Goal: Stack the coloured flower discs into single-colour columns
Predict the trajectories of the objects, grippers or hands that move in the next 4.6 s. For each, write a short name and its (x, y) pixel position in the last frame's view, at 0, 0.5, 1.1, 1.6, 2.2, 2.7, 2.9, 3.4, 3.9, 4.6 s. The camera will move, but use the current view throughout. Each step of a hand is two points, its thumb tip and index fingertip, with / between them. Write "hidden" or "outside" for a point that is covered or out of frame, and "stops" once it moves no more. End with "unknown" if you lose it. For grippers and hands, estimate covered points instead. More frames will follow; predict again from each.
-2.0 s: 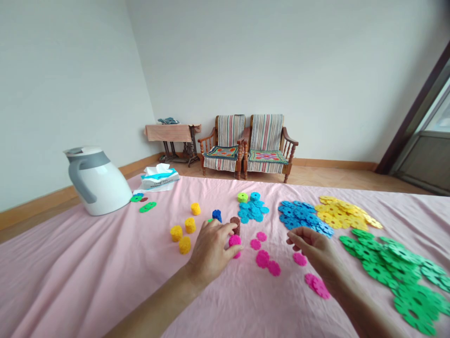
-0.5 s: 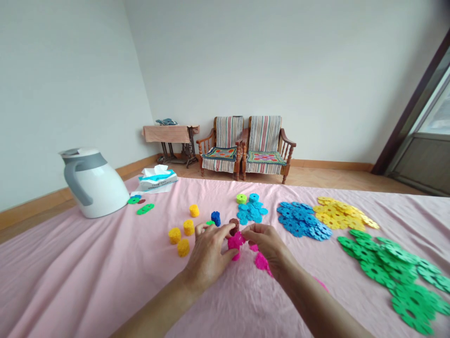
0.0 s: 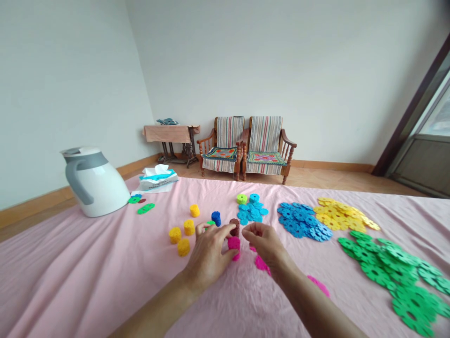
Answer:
small bunch of pink flower discs: (319, 285) (315, 283) (274, 268) stops
pink flower disc: (261, 238) (261, 238) (261, 238) (261, 238) (261, 238) (261, 238) (261, 238) (261, 238) (262, 240) (234, 236)
left hand: (233, 246)/(239, 228) (235, 248)/(239, 228) (235, 249)/(239, 229) (235, 247)/(240, 228) (233, 247)/(240, 230) (237, 252)/(238, 233) (239, 253)/(239, 238) (239, 250)/(239, 236) (237, 250)/(236, 239) (240, 247)/(235, 241)
right hand: (243, 233)/(244, 236) (322, 285)/(316, 279) (275, 260)/(267, 257) (241, 237)/(242, 238) (251, 246)/(241, 242) (261, 239)/(253, 237) (268, 237)/(261, 237) (266, 241)/(259, 235) (266, 240)/(264, 239) (239, 234)/(237, 237)

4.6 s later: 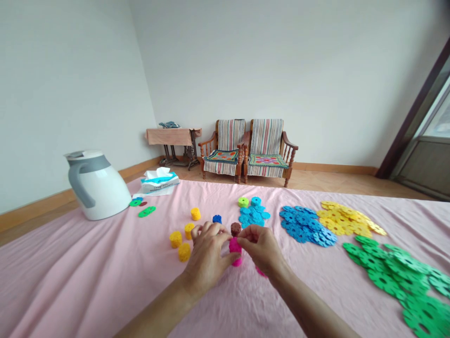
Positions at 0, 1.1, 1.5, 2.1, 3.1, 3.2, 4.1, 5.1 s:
pink flower disc: hidden (254, 245) (235, 240) (236, 243) (236, 243) (236, 243) hidden hidden
pink flower disc: (264, 268) (264, 268) (264, 268) hidden (265, 267) (266, 268) (239, 241) (237, 242)
left hand: (242, 253)/(237, 246) (240, 255)/(238, 247) (240, 253)/(237, 246) (238, 251)/(231, 253) (237, 251)/(231, 245) (238, 252)/(234, 242) (241, 248)/(239, 244) (237, 250)/(236, 240)
right hand: (240, 239)/(239, 242) (258, 243)/(259, 247) (240, 239)/(240, 242) (253, 251)/(240, 246) (274, 272)/(268, 265) (275, 276)/(268, 267) (242, 245)/(240, 240) (270, 237)/(265, 238)

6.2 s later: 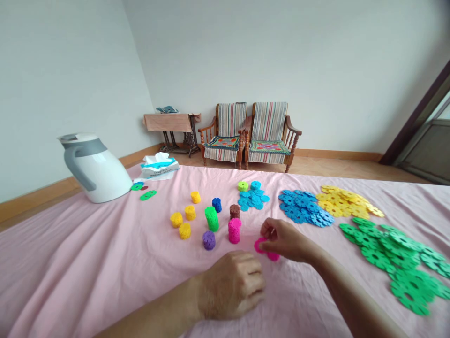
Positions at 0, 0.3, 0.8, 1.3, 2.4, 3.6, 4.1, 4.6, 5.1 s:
pink flower disc: (261, 244) (259, 244) (260, 234) (261, 237) (261, 237) (261, 237) (261, 237) (261, 237) (267, 239)
left hand: (266, 297)/(258, 296) (264, 294)/(257, 296) (263, 292)/(256, 293) (263, 290)/(256, 292) (232, 234)/(230, 227) (215, 216)/(220, 211) (216, 216)/(221, 215) (200, 206)/(212, 202) (247, 282)/(251, 285)
right hand: (265, 245)/(264, 239) (264, 247)/(265, 244) (270, 236)/(268, 236) (267, 232)/(262, 225) (241, 220)/(241, 227) (235, 225)/(234, 219) (235, 227)/(231, 219) (265, 214)/(261, 214) (274, 241)/(270, 240)

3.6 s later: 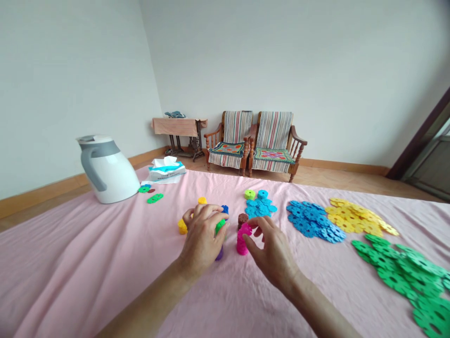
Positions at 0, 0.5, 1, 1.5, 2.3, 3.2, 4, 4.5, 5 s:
pink flower disc: (276, 250) (276, 250) (276, 250) (279, 252) (255, 230) (242, 232) stops
pink flower disc: (285, 274) (285, 274) (285, 274) (285, 274) (285, 274) (285, 274) (285, 272) (268, 236) (267, 273)
left hand: (226, 224)/(231, 219) (227, 224)/(232, 223) (214, 213)/(225, 210) (259, 298)/(263, 301) (266, 303)/(261, 303) (264, 306)/(259, 303) (267, 304)/(261, 304) (266, 295)/(265, 302) (270, 263)/(262, 283)
right hand: (247, 235)/(245, 229) (246, 237)/(243, 229) (276, 225)/(272, 225) (285, 254)/(280, 253) (258, 234)/(259, 233) (249, 234)/(246, 230) (291, 273)/(287, 272) (268, 234)/(264, 234) (265, 270)/(265, 266)

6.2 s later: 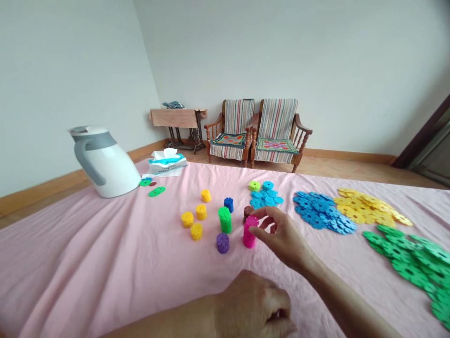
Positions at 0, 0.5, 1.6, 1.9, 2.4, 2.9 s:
left hand: (292, 332)/(285, 329) (291, 333)/(285, 329) (238, 226)/(241, 227) (221, 222)/(226, 203) (227, 224)/(233, 208) (227, 223)/(234, 209)
right hand: (253, 227)/(252, 221) (251, 229)/(250, 224) (275, 225)/(271, 232) (274, 228)/(271, 235) stops

